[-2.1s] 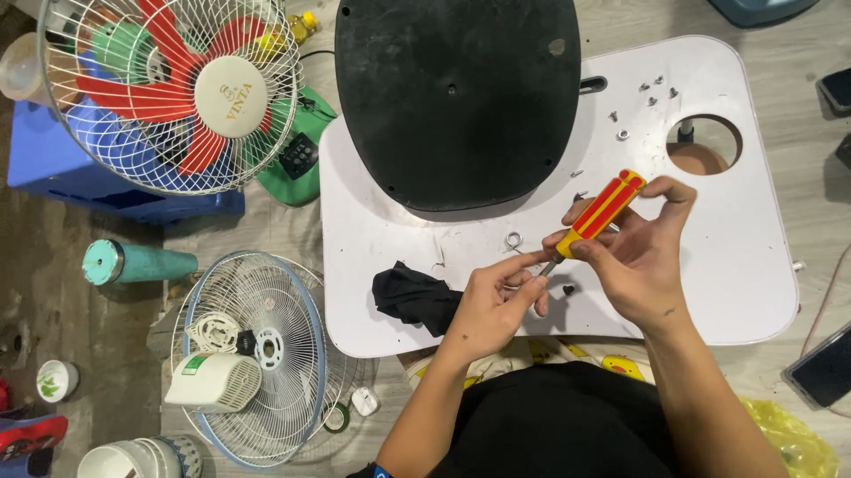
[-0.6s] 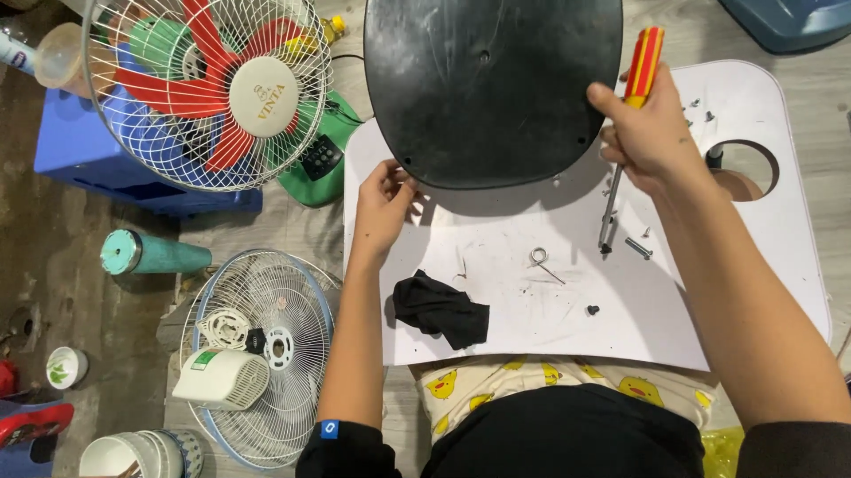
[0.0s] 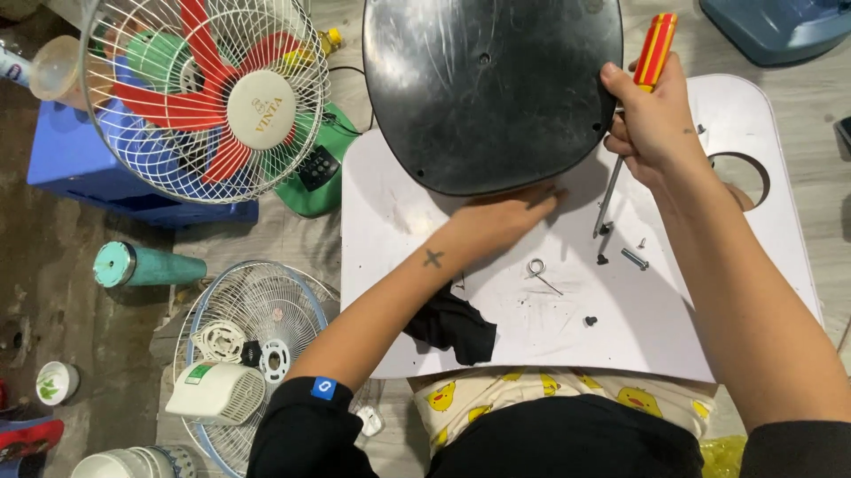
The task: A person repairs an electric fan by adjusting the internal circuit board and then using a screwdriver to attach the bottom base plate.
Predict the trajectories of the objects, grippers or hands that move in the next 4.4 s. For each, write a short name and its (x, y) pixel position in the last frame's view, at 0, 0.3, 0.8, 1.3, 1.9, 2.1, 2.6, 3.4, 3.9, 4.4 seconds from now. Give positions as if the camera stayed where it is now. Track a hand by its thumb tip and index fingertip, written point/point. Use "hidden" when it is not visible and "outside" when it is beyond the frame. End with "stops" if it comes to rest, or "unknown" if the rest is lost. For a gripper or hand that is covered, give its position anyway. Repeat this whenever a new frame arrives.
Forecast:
red and yellow screwdriver: (642, 90) (641, 101) (643, 132) (678, 126) (816, 123) (782, 145) (718, 147) (711, 168) (687, 170) (672, 184)
fan base with black bottom plate: (485, 58) (486, 76) (494, 108) (500, 107) (505, 107) (504, 107) (504, 106) (501, 107) (501, 107) (510, 105)
small silver screw: hidden (547, 215) hidden hidden (603, 175) (603, 175) (600, 175) (596, 173) (597, 172) hidden
left hand: (526, 215)/(559, 188) (527, 237)/(531, 253) (552, 205)/(567, 190) (577, 177)/(597, 173) (581, 184)/(590, 166) (581, 188)/(586, 174) (580, 188)/(584, 175) (578, 187)/(585, 179) (578, 187)/(584, 179) (597, 180)/(582, 174)
right hand: (609, 65)/(639, 73) (609, 81)/(634, 86) (608, 115)/(638, 117) (652, 106)/(671, 104) (839, 120)/outside (797, 149)/(818, 112) (682, 156)/(732, 124) (638, 181)/(653, 167) (620, 177)/(644, 170) (617, 196)/(617, 177)

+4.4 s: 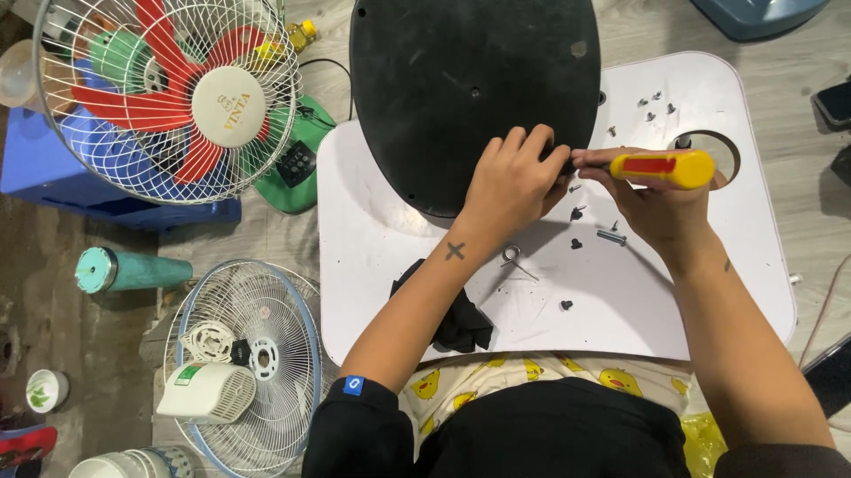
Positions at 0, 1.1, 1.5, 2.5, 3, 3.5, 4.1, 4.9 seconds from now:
red and yellow screwdriver: (638, 166) (671, 179) (670, 175) (657, 170) (663, 166) (661, 169) stops
left hand: (567, 165)/(552, 159) (454, 106)/(405, 63) (405, 128)/(392, 103) (402, 134)/(395, 110) stops
right hand: (586, 180)/(585, 161) (680, 194)/(716, 169) (670, 187)/(713, 151) (678, 177)/(730, 126) (683, 171)/(747, 123) (680, 171)/(717, 136) (669, 174)/(736, 134) (663, 172)/(720, 140)

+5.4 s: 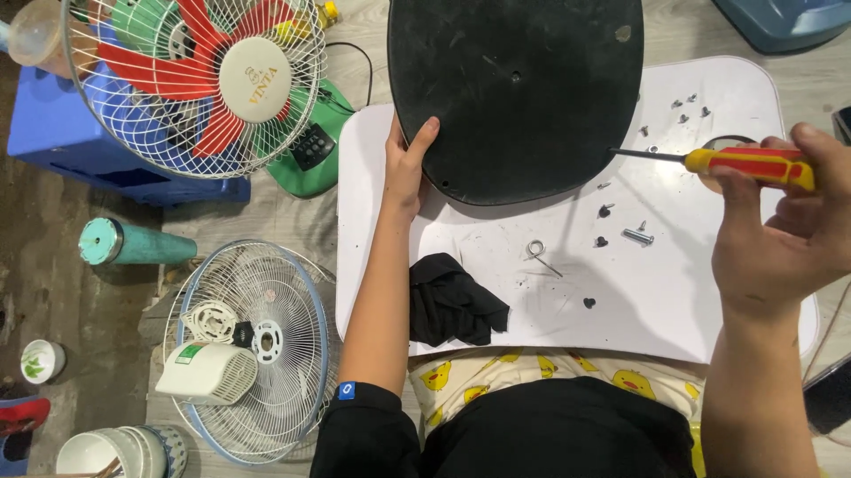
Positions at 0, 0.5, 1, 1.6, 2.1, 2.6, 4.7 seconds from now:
red and yellow screwdriver: (718, 163) (715, 165) (711, 165) (703, 171) (707, 168) (708, 165) (750, 224)
left hand: (436, 121)/(428, 96) (435, 122)/(429, 98) (436, 121)/(428, 98) (436, 121)/(430, 98) (436, 122)/(428, 99) (435, 123)/(428, 100) (432, 195)/(451, 175)
right hand: (728, 163)/(808, 132) (746, 167)/(788, 133) (734, 172)/(774, 145) (717, 189)/(757, 142) (725, 193)/(752, 144) (717, 186)/(753, 141) (808, 240)/(814, 205)

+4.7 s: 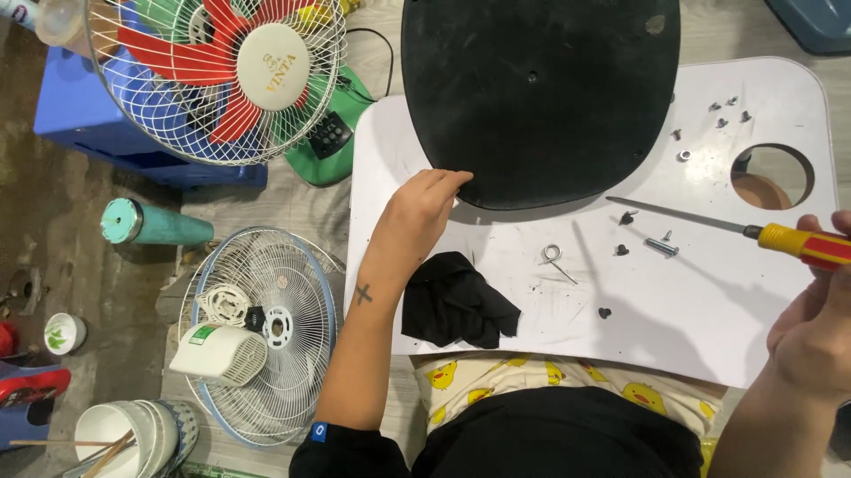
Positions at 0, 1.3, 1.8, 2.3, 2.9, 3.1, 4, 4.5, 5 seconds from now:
red and yellow screwdriver: (787, 240) (497, 235) (456, 224) (433, 226) (432, 215) (431, 222) (432, 206) (448, 195) (459, 211)
left hand: (447, 194)/(467, 174) (451, 195)/(416, 121) (464, 192)/(465, 191) (456, 201)/(456, 195) (453, 197)/(449, 184) (449, 200)/(455, 189) (457, 165)/(431, 118) (460, 142)/(447, 109) (464, 148)/(444, 104)
right hand: outside (482, 258)/(499, 235) (470, 237)/(443, 216) (437, 259)/(393, 233) (428, 233)/(386, 226) (439, 226)/(381, 233) (444, 241)/(373, 213) (449, 213)/(391, 197) (452, 239)/(401, 207)

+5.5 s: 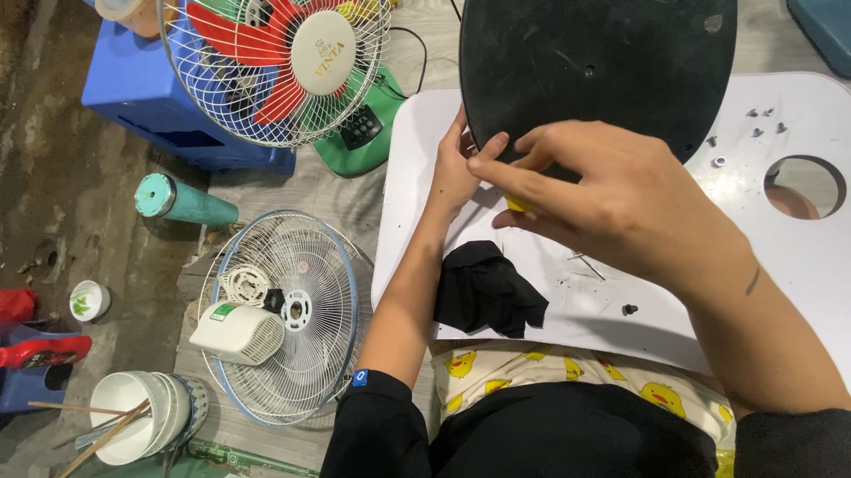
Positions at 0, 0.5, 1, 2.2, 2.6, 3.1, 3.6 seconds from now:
red and yellow screwdriver: (516, 202) (513, 191) (518, 180) (502, 231) (507, 190) (515, 179) (511, 181)
right hand: (508, 199)/(475, 164) (515, 202)/(462, 187) (502, 206)/(460, 186) (511, 231)/(459, 226) (509, 216)/(451, 207) (510, 205)/(466, 192) (509, 208)/(464, 194)

